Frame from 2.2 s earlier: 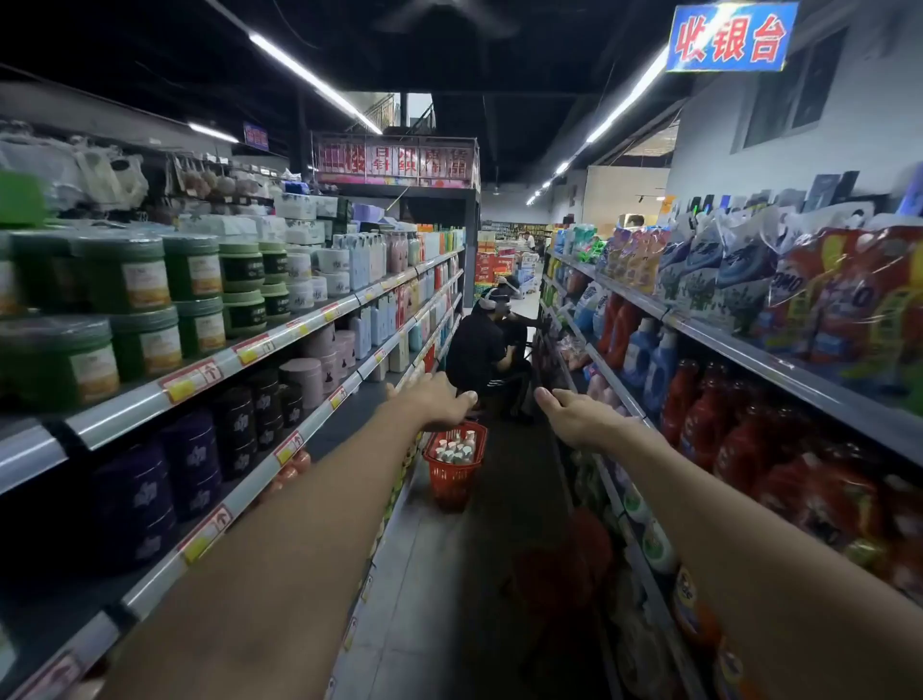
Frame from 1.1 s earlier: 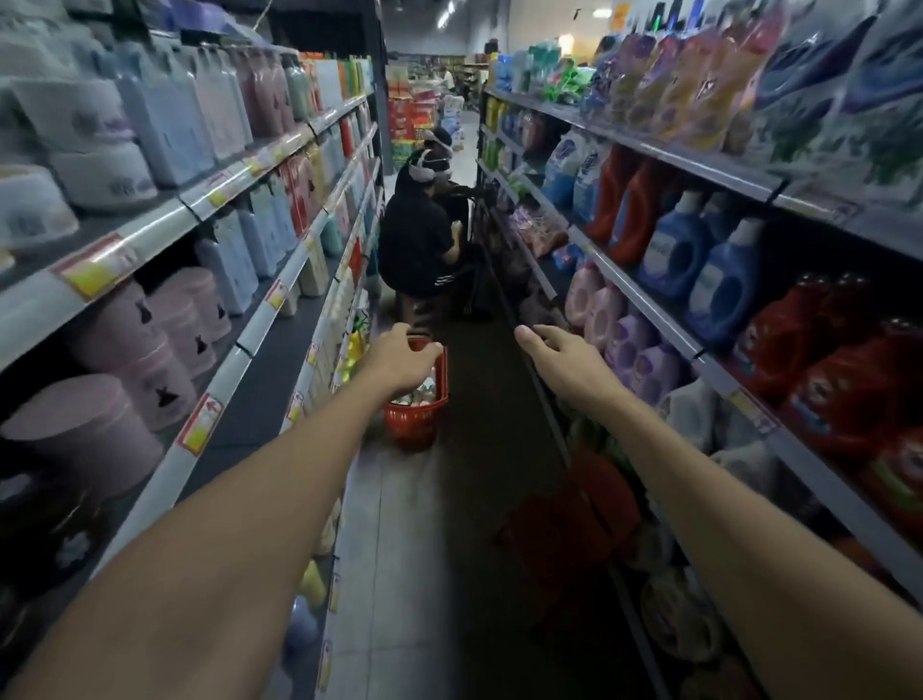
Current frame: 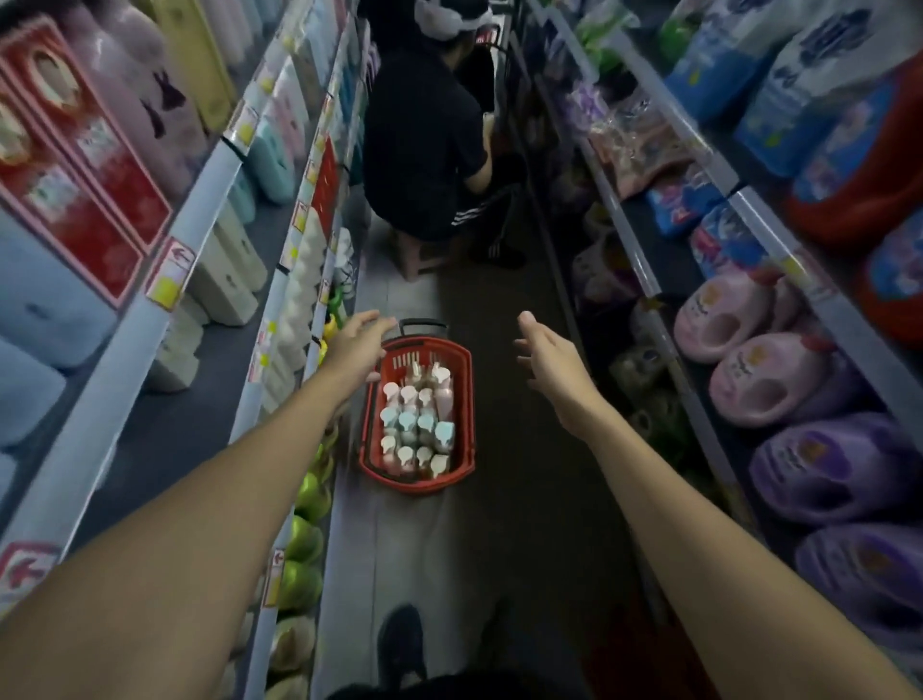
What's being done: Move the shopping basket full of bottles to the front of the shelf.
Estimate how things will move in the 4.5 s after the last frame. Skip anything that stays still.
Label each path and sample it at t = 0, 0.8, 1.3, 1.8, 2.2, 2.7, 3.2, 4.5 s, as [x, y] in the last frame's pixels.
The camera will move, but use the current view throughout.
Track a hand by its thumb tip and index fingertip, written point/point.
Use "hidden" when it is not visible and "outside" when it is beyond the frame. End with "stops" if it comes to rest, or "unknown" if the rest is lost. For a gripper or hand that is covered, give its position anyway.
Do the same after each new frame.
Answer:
red shopping basket: [418, 414] [418, 414] [418, 414] [415, 412] [415, 416] [430, 417] [451, 444] outside
left hand: [393, 317]/[384, 310] [386, 346]/[376, 355] [419, 432]/[410, 439] [415, 460]/[400, 475] [411, 479]/[401, 489] [416, 489]/[409, 497] [452, 529]/[447, 544] outside
right hand: [521, 312]/[520, 318] [437, 283]/[438, 304] [432, 352]/[426, 351] [420, 346]/[413, 338] [425, 347]/[422, 340] [437, 352]/[439, 348] [448, 369]/[449, 364] [379, 622]/[377, 613]

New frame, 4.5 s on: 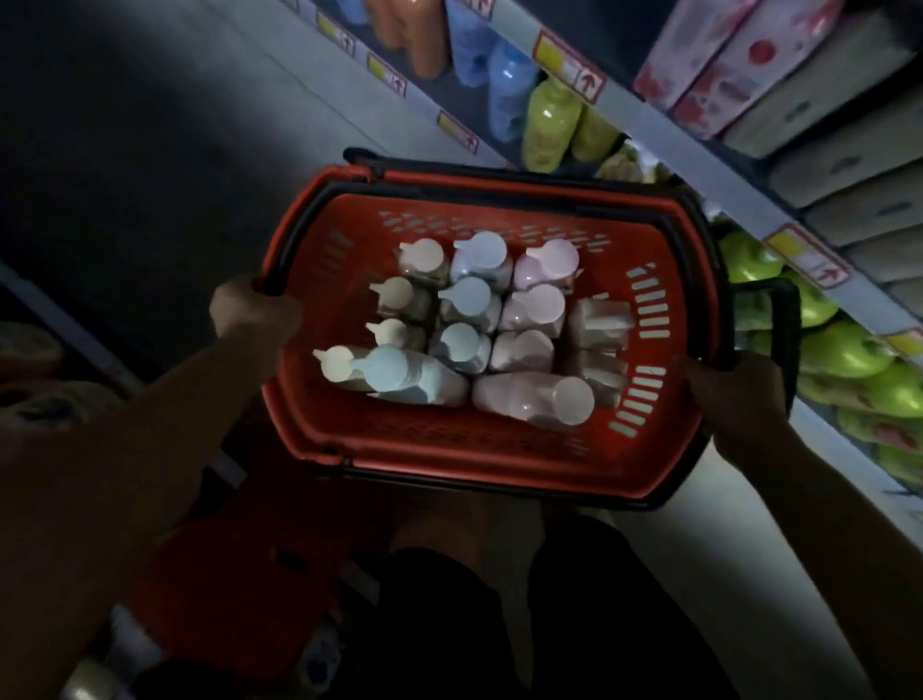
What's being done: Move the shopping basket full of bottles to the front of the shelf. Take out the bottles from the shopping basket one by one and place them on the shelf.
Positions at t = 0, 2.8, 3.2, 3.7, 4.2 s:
red shopping basket: [493, 332] hidden [405, 227] stops

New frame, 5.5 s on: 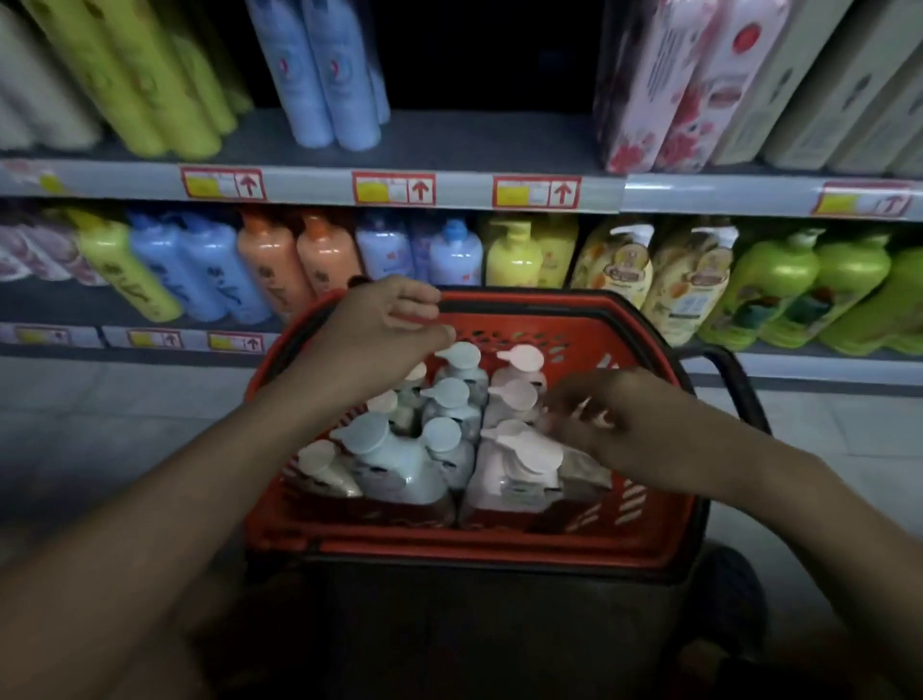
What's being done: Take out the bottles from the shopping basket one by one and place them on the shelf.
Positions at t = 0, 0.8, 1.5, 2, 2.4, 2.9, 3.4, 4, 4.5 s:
cream pump bottle with green tag: [583, 473] [583, 473] [583, 473] [582, 474] [616, 444] [688, 331] outside hidden hidden
left hand: [461, 327]/[452, 292] [542, 371]/[540, 324] [585, 383]/[586, 347] [568, 395]/[578, 372] [595, 424]/[596, 349] [675, 382]/[648, 277] outside unknown
right hand: [540, 427]/[541, 400] [573, 504]/[564, 427] [575, 468]/[578, 455] [595, 447]/[585, 443] [646, 388]/[634, 375] [761, 180]/[766, 159] unknown

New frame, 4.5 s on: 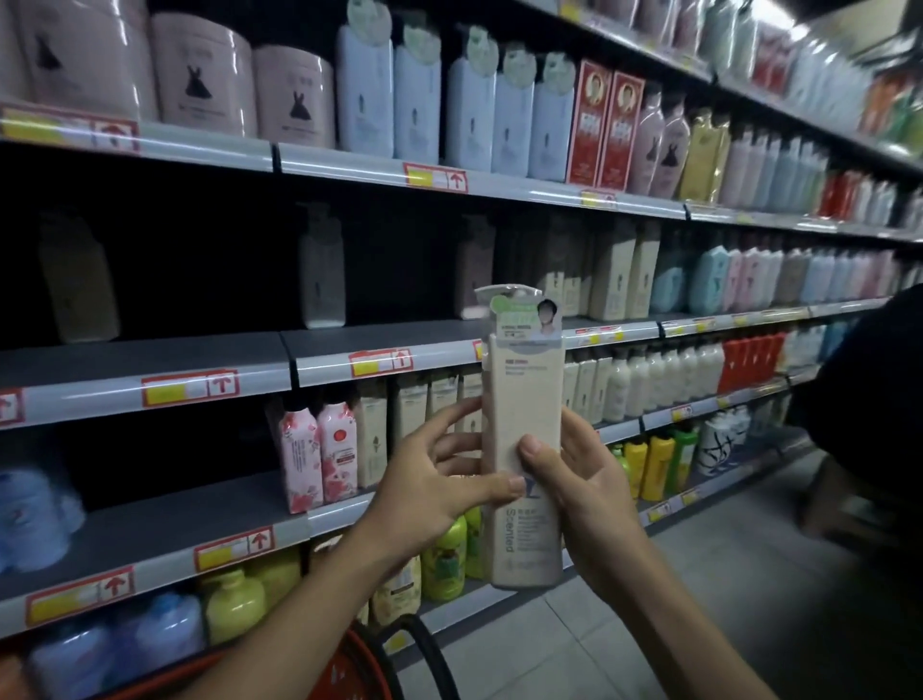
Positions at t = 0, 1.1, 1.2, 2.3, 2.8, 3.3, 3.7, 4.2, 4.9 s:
cream pump bottle with green tag: [524, 440] [573, 242] [587, 242] [591, 258] [609, 254] [567, 260] [582, 258] [589, 259] [593, 265]
left hand: [519, 492]/[489, 398] [583, 268]/[545, 259] [594, 266]/[558, 261] [585, 290]/[580, 283] [592, 292]/[593, 276] [583, 272]/[567, 261] [590, 255]/[565, 248] [604, 261]/[579, 253] [583, 265]/[559, 255]
right hand: [521, 445]/[530, 406] [580, 267]/[583, 250] [592, 272]/[596, 251] [595, 278]/[602, 262] [593, 266]/[609, 267] [568, 285]/[583, 263] [573, 270]/[588, 267] [578, 288]/[600, 278] [584, 284]/[602, 280]

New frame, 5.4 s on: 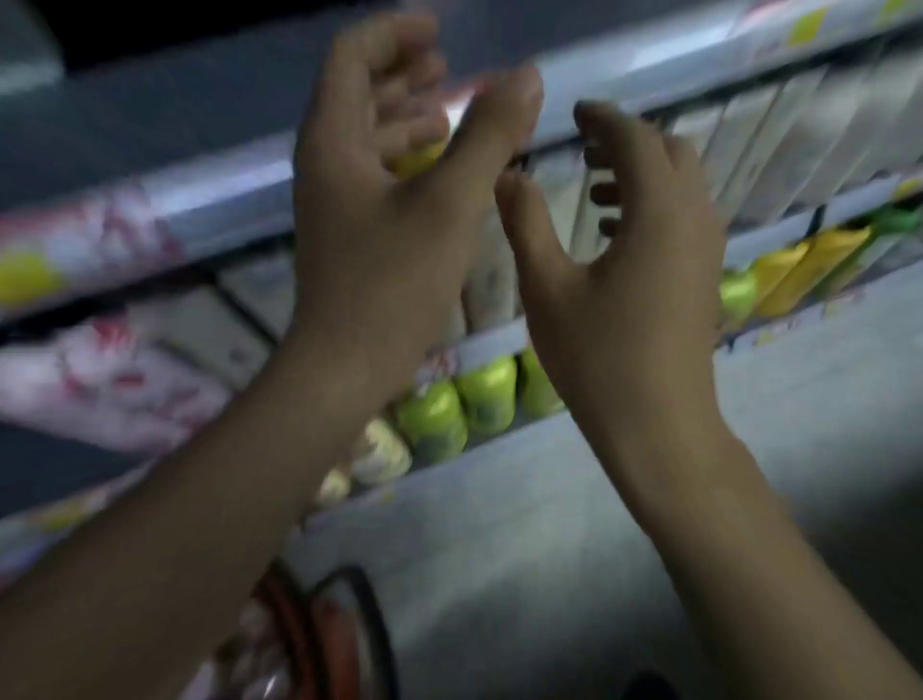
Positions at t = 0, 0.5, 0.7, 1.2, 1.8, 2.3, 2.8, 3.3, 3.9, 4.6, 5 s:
cream pump bottle with orange tag: hidden [312, 670] [312, 670] [300, 664] outside hidden hidden [486, 376] outside outside outside
right hand: [497, 174]/[549, 111] [207, 679]/[212, 634] outside/[200, 668] outside/[252, 680] outside unknown

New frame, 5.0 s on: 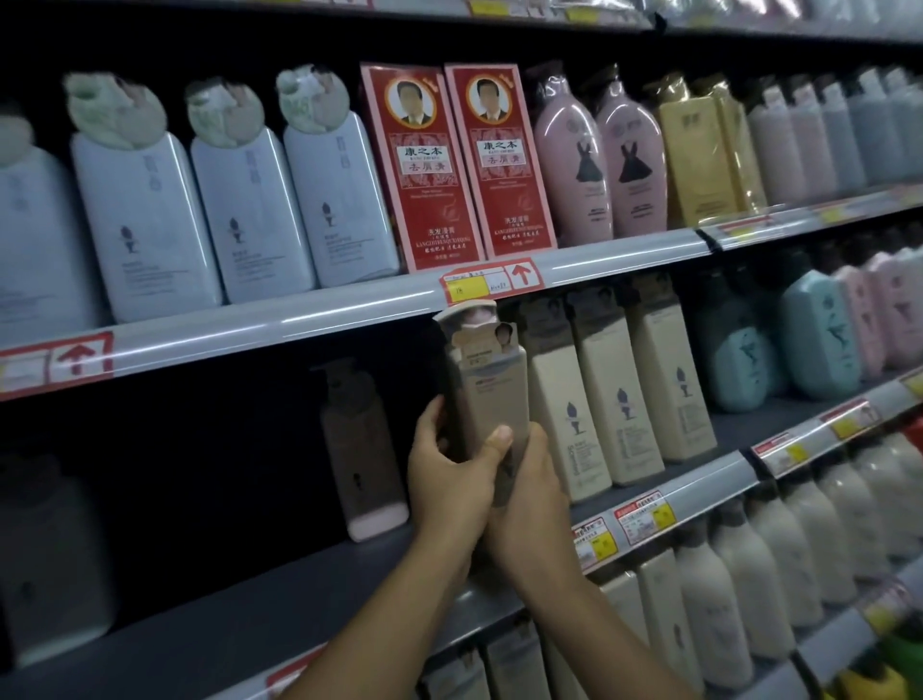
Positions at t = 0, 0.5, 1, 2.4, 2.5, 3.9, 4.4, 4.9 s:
cream pump bottle with orange tag: [490, 404] [476, 406] [497, 407] [446, 447] [446, 447] hidden hidden hidden
left hand: [503, 426]/[447, 389] [494, 445]/[434, 403] [428, 437]/[359, 392] [117, 491]/[54, 440] outside unknown
right hand: [471, 476]/[518, 424] [468, 493]/[508, 434] [485, 478]/[511, 448] [174, 482]/[250, 415] [12, 542]/[122, 464] unknown

